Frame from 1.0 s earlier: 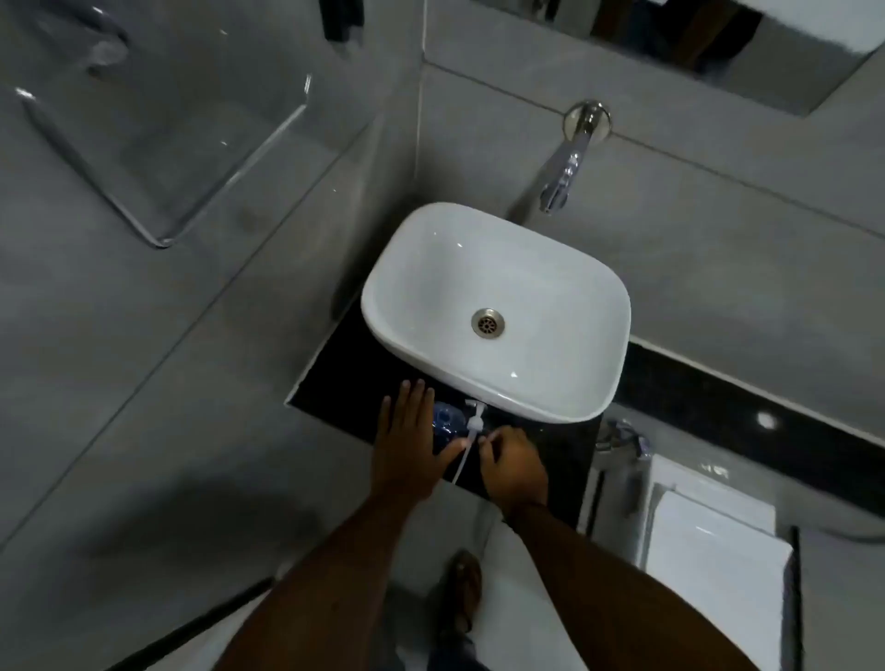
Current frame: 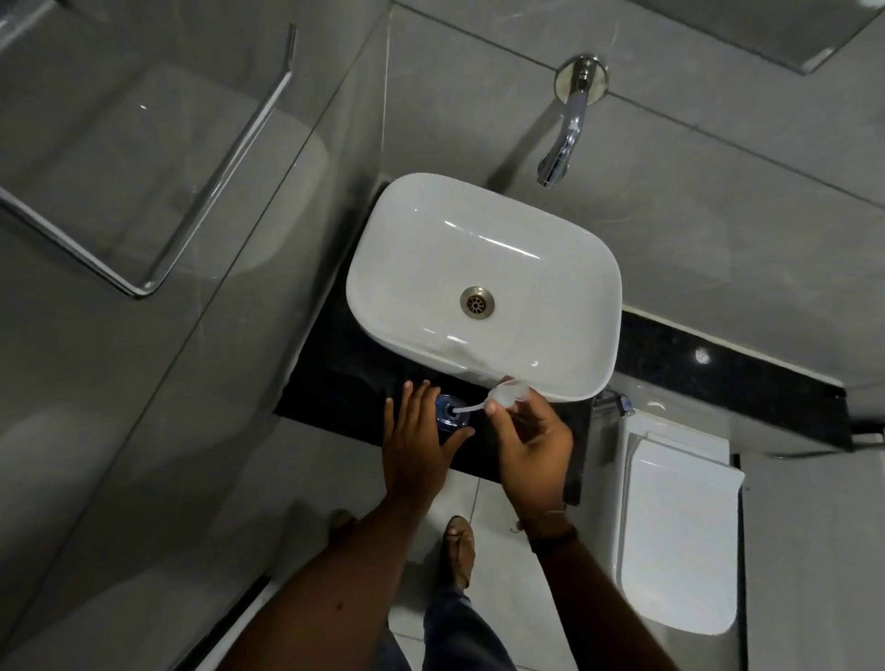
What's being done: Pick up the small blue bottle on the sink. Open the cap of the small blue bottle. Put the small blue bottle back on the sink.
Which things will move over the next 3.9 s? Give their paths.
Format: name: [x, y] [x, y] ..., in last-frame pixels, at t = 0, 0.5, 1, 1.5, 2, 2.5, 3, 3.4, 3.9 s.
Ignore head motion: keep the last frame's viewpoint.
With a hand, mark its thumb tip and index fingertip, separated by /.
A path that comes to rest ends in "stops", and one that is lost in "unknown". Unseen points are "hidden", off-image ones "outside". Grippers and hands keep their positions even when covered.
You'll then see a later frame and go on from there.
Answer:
small blue bottle: [448, 414] [446, 413] [447, 413] [447, 414] [448, 412] [447, 415] [448, 416] [441, 411] [340, 376]
white pump cap with tube: [506, 394] [455, 408] [458, 409] [458, 408] [459, 407] [455, 411] [455, 408] [447, 404] [345, 370]
left hand: [471, 426]/[433, 391] [457, 420]/[432, 393] [453, 419]/[432, 396] [456, 419]/[433, 397] [444, 425]/[432, 395] [457, 416]/[432, 394] [463, 421]/[435, 398] [454, 421]/[423, 383] [359, 384]/[324, 349]
right hand: [494, 405]/[497, 390] [448, 420]/[453, 403] [448, 439]/[464, 428] [447, 433]/[454, 391] [436, 420]/[456, 403] [453, 419]/[462, 383] [452, 415]/[470, 396] [455, 419]/[451, 410] [356, 382]/[361, 376]

